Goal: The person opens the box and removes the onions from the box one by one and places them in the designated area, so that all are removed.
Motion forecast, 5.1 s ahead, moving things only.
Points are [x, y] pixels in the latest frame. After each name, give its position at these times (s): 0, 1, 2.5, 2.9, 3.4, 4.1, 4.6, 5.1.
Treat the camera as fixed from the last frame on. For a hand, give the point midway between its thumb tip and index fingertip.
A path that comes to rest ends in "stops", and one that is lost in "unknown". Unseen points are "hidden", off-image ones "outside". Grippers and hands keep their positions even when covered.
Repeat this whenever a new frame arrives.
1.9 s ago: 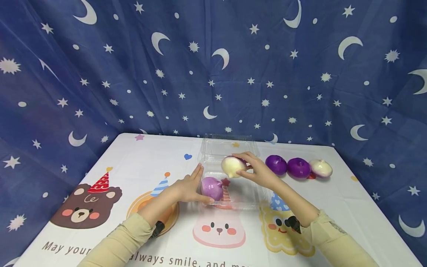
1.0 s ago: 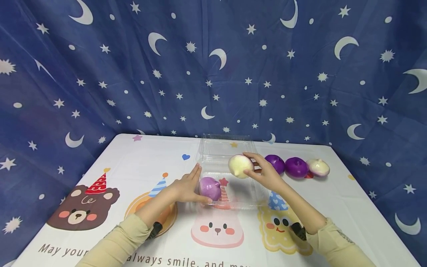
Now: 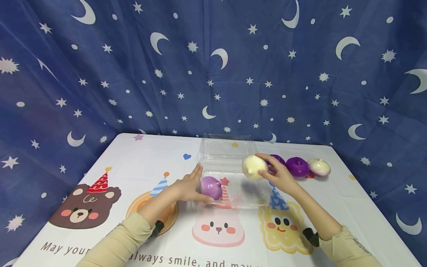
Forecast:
cream white onion: [254, 168] [270, 169] [283, 179] [282, 184] [281, 187] stops
right hand: [257, 163] [272, 164] [287, 172] [285, 177] [284, 180] [287, 181] [287, 181] [290, 174]

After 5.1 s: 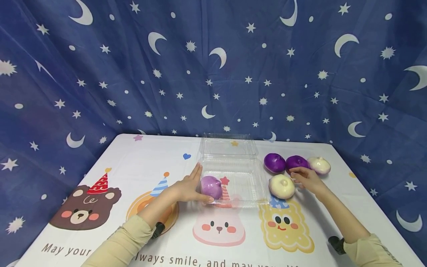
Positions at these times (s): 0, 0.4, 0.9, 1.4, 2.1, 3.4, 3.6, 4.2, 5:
right hand: [290, 173] [292, 168] [287, 164] [276, 162] [250, 166] [216, 178] [214, 179] [210, 181] [209, 181]

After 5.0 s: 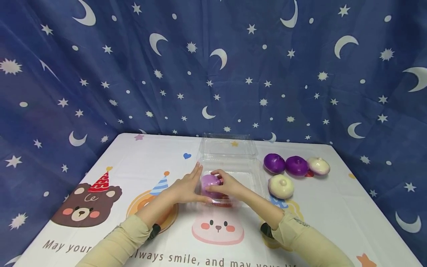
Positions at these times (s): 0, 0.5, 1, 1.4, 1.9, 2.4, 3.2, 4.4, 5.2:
light purple onion: [211, 186] [215, 185] [219, 180] [223, 177] [229, 176] [234, 174] [251, 167] [272, 162] [294, 165]
right hand: [208, 181] [212, 179] [216, 175] [220, 172] [226, 170] [234, 169] [250, 162] [271, 157] [294, 161]

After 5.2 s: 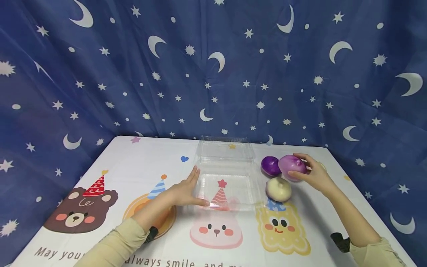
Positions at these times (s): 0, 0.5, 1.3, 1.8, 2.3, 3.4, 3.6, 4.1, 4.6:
light purple onion: [292, 168] [300, 172] [305, 182] [304, 186] [303, 188] [303, 187] [303, 187] [303, 188] [306, 189]
right hand: [291, 163] [300, 170] [304, 179] [302, 183] [301, 186] [300, 186] [300, 186] [300, 182] [299, 174]

